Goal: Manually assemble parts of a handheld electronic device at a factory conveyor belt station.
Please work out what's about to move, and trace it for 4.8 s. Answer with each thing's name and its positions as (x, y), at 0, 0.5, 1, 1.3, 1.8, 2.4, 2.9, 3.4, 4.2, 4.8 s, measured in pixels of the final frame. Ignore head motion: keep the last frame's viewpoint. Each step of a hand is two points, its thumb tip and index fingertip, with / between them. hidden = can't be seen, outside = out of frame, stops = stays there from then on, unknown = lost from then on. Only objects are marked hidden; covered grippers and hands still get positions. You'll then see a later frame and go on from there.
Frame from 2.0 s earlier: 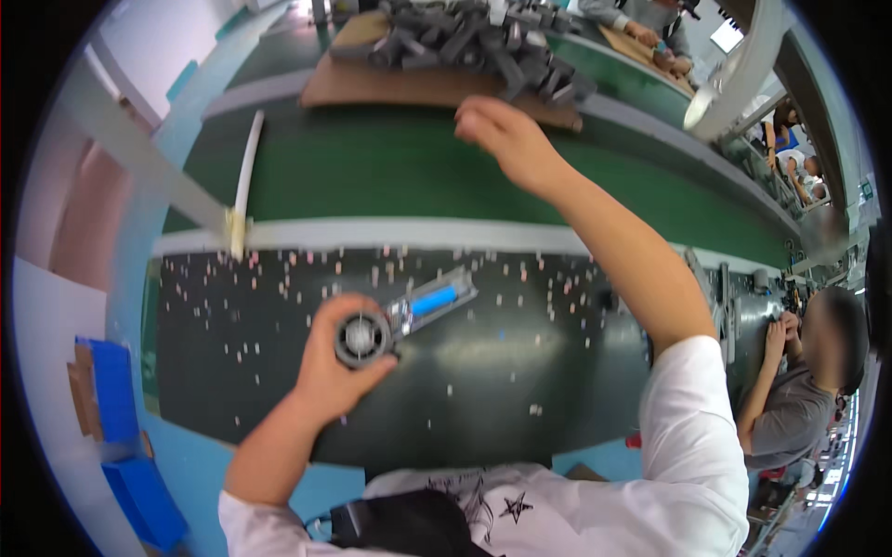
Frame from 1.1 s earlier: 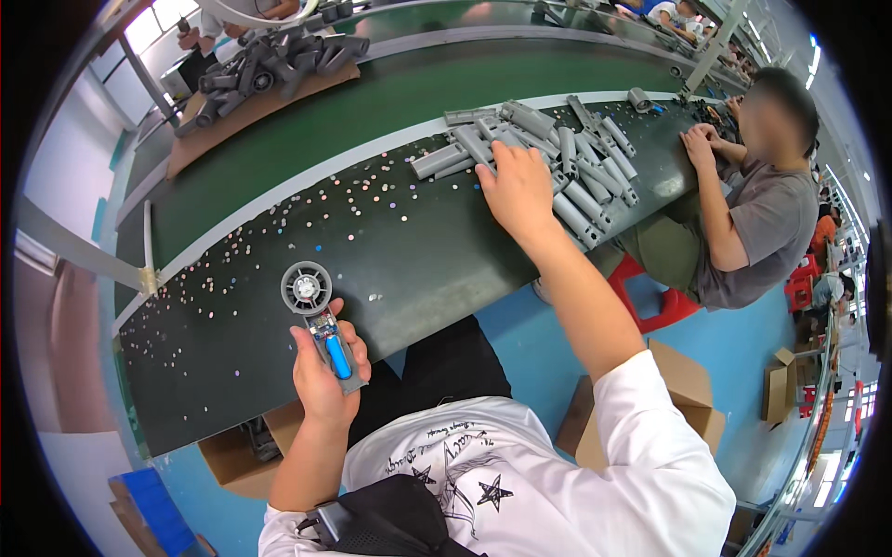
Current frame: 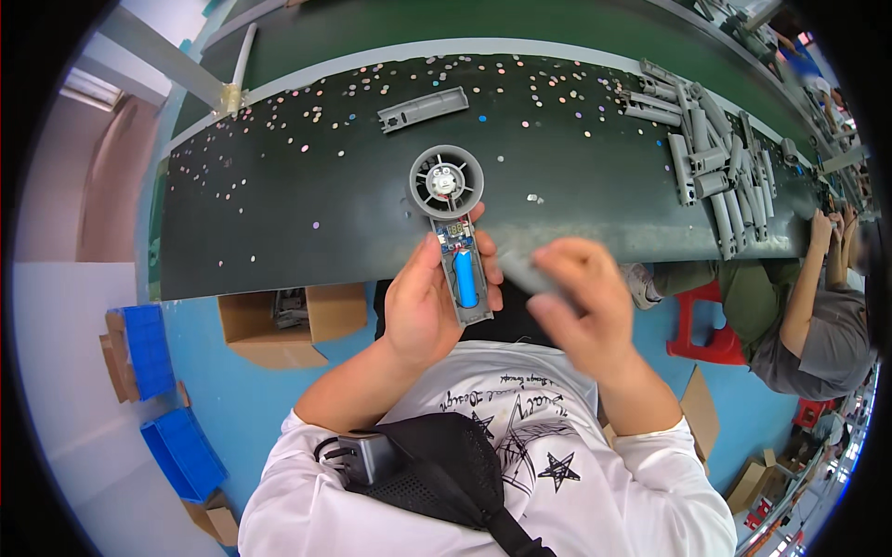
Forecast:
gray handheld fan: (454, 227) (460, 227) (471, 224) (465, 221) (465, 243) (479, 249) (494, 180) outside hidden hidden
gray plastic handle cover: (537, 278) (495, 260) (495, 256) (501, 250) (514, 277) (525, 279) (532, 218) outside hidden hidden
gray plastic handle cover: (424, 109) (424, 109) (424, 109) (424, 109) (424, 109) (424, 109) (424, 109) (472, 108) (456, 116) (441, 77)
left hand: (426, 235)/(476, 210) (444, 251)/(480, 212) (463, 250)/(492, 204) (452, 238)/(498, 203) (478, 263)/(419, 180) (501, 279)/(409, 186) (492, 189)/(452, 105) (464, 141)/(461, 102) (448, 140)/(442, 110) (438, 86)/(436, 79)
right hand: (539, 292)/(543, 249) (501, 293)/(504, 255) (504, 288)/(506, 250) (495, 297)/(496, 250) (529, 325)/(532, 278) (533, 307)/(543, 280) (547, 251)/(528, 217) outside (477, 87)/(472, 86) (474, 79)/(463, 76)

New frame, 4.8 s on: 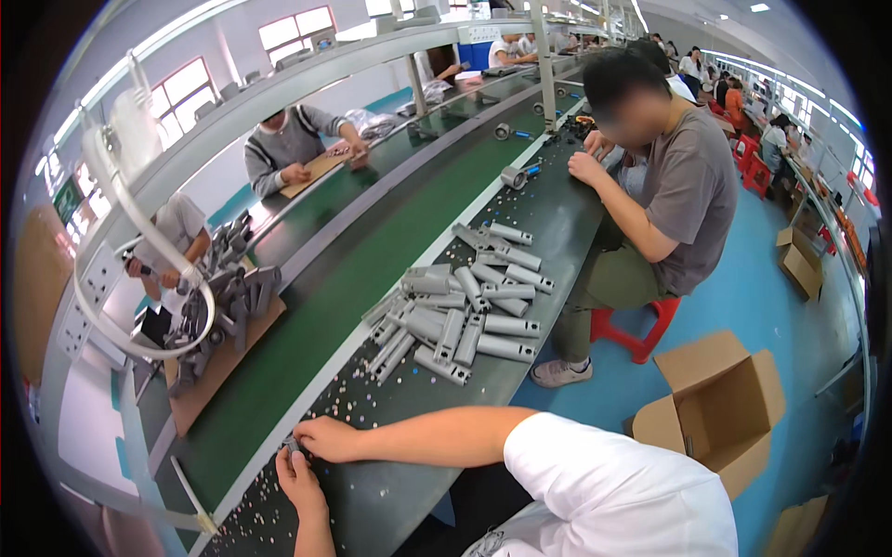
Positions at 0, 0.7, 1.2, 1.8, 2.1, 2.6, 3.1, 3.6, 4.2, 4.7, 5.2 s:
gray plastic handle cover: (293, 448) (302, 445) (299, 443) (302, 441) (313, 438) (309, 436) (308, 436) (308, 437) (308, 437) (316, 442) (352, 450)
gray handheld fan: (510, 132) (510, 132) (510, 132) (510, 132) (510, 132) (510, 132) (510, 132) (510, 132) (510, 132) (510, 132) (465, 164)
left hand: (297, 454)/(293, 446) (312, 450)/(297, 436) (306, 448)/(296, 436) (311, 446)/(301, 434) (322, 450)/(308, 434) (303, 447)/(305, 440) (303, 447)/(304, 438) (305, 447)/(304, 438) (305, 447)/(305, 438) (309, 451)/(310, 445) (340, 464)/(339, 461)
right hand: (305, 440)/(300, 439) (314, 446)/(311, 447) (312, 446)/(305, 445) (308, 430)/(299, 417) (312, 427)/(306, 417) (309, 422)/(304, 411) (309, 428)/(305, 411) (310, 428)/(306, 411) (310, 429)/(308, 412) (324, 363)/(311, 335) (481, 176)/(484, 163)

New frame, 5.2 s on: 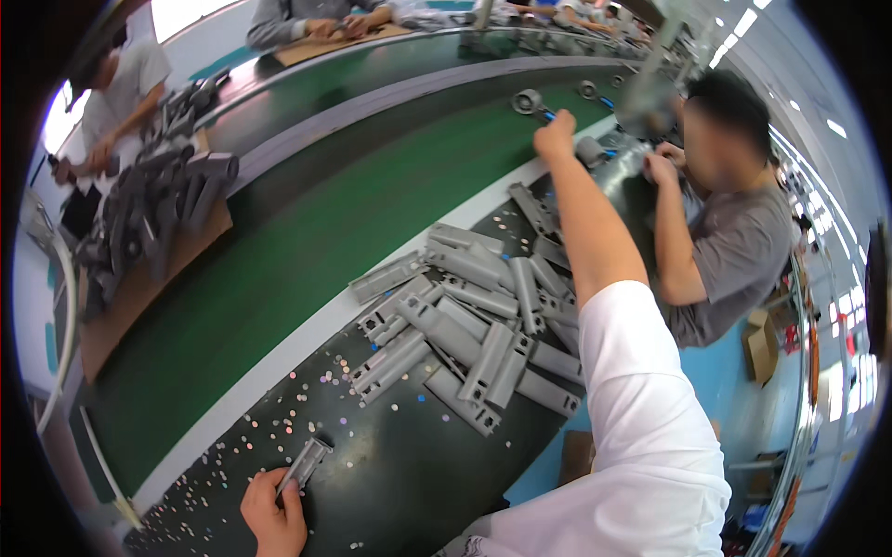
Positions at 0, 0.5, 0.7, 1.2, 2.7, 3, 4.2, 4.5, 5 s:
gray plastic handle cover: (302, 468) (310, 466) (307, 463) (336, 487) (325, 530) stops
gray handheld fan: (537, 107) (531, 114) (516, 115) (316, 431) outside outside outside outside outside
left hand: (286, 484)/(285, 480) (297, 489)/(289, 480) (297, 484)/(292, 477) (329, 510)/(304, 487) outside outside outside outside outside
right hand: (547, 130)/(557, 117) (551, 130)/(556, 125) (520, 136)/(525, 137) (399, 385)/(380, 385) outside outside outside outside outside

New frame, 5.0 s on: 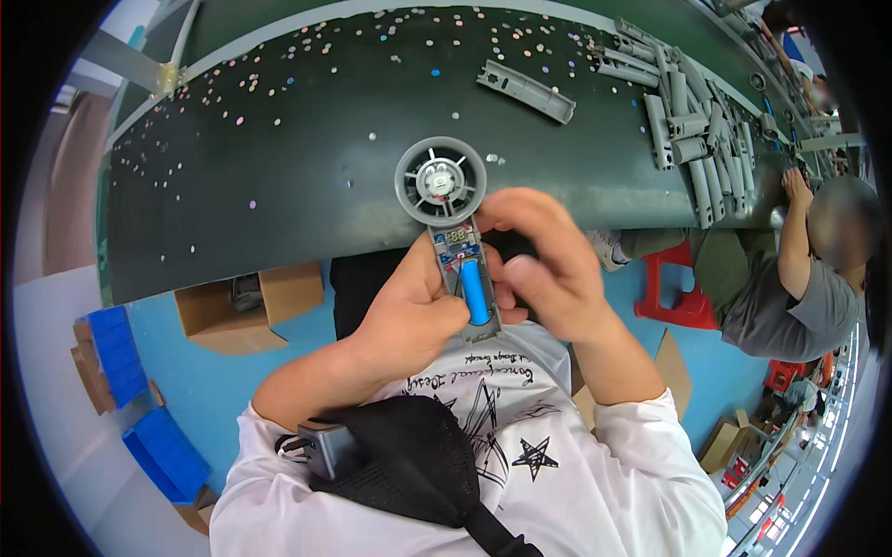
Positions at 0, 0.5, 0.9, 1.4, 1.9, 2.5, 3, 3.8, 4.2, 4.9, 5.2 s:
gray plastic handle cover: (525, 92) (510, 118) (525, 115) (456, 246) (452, 252) (441, 245) (467, 259) (492, 278) (491, 287) (480, 271) (455, 273)
gray handheld fan: (452, 227) (407, 215) (405, 219) (412, 211) (408, 214) (405, 212) (402, 229) (430, 259) (434, 264) (412, 237) (382, 237)
left hand: (469, 310)/(485, 226) (444, 290)/(448, 202) (450, 292)/(448, 202) (456, 283)/(446, 193) (472, 276)/(441, 183) (458, 261)/(473, 198) (425, 268)/(317, 160) (458, 303)/(340, 191) (470, 312)/(356, 196) (443, 276)/(335, 171) (413, 276)/(298, 166)
right hand: (509, 248)/(497, 215) (537, 134)/(536, 110) (548, 164)/(552, 123) (500, 281)/(490, 232) (489, 287)/(485, 233) (472, 301)/(470, 249) (491, 305)/(496, 249) (490, 318)/(513, 273) (480, 322)/(502, 279) (483, 326)/(499, 243) (477, 347)/(485, 257)

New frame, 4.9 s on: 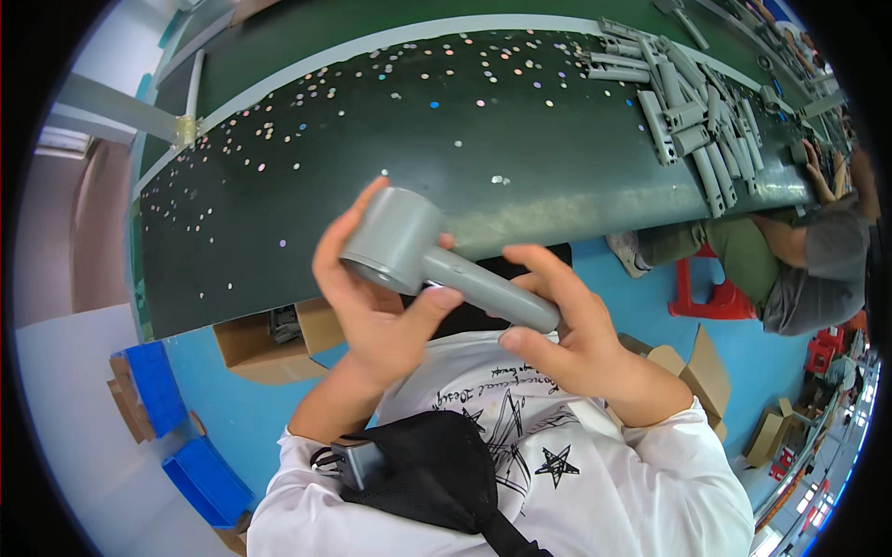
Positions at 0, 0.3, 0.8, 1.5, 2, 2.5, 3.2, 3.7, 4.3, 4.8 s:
gray plastic handle cover: (491, 287) (466, 291) (466, 296) outside outside outside outside outside hidden hidden
gray handheld fan: (428, 262) (400, 264) (433, 282) outside outside stops
gray handheld fan: (679, 14) (679, 14) (679, 14) (679, 14) (679, 14) outside hidden hidden hidden hidden
gray handheld fan: (769, 71) (769, 71) (769, 71) (769, 71) (769, 71) (769, 71) (769, 71) (769, 71) (769, 71) (737, 57)
left hand: (460, 295)/(353, 210) (431, 297)/(320, 208) (468, 320)/(353, 225) (461, 137)/(455, 144) (479, 156)/(476, 161) (461, 145)/(456, 154) (473, 144)/(468, 153) (478, 145)/(474, 154) (437, 152)/(436, 161) (434, 166)/(432, 170)
right hand: (503, 338)/(511, 259) (498, 358)/(494, 274) (497, 348)/(473, 288) outside outside outside outside outside (634, 9)/(629, 7) (741, 83)/(755, 79)

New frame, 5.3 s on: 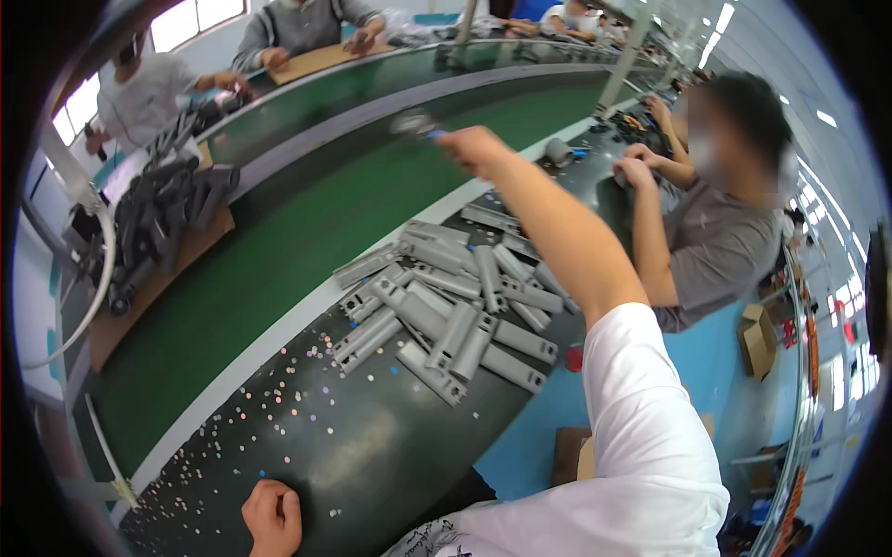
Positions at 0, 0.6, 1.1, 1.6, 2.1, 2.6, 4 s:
gray handheld fan: (425, 130) outside outside outside outside outside outside
left hand: (287, 494)/(287, 498) (297, 552)/(303, 518) outside/(323, 546) outside/(338, 541) outside/(335, 527) outside/(353, 538) outside/(366, 547)
right hand: (439, 147)/(445, 153) outside/(356, 550) (377, 555)/(367, 552) outside outside outside/(351, 556) outside

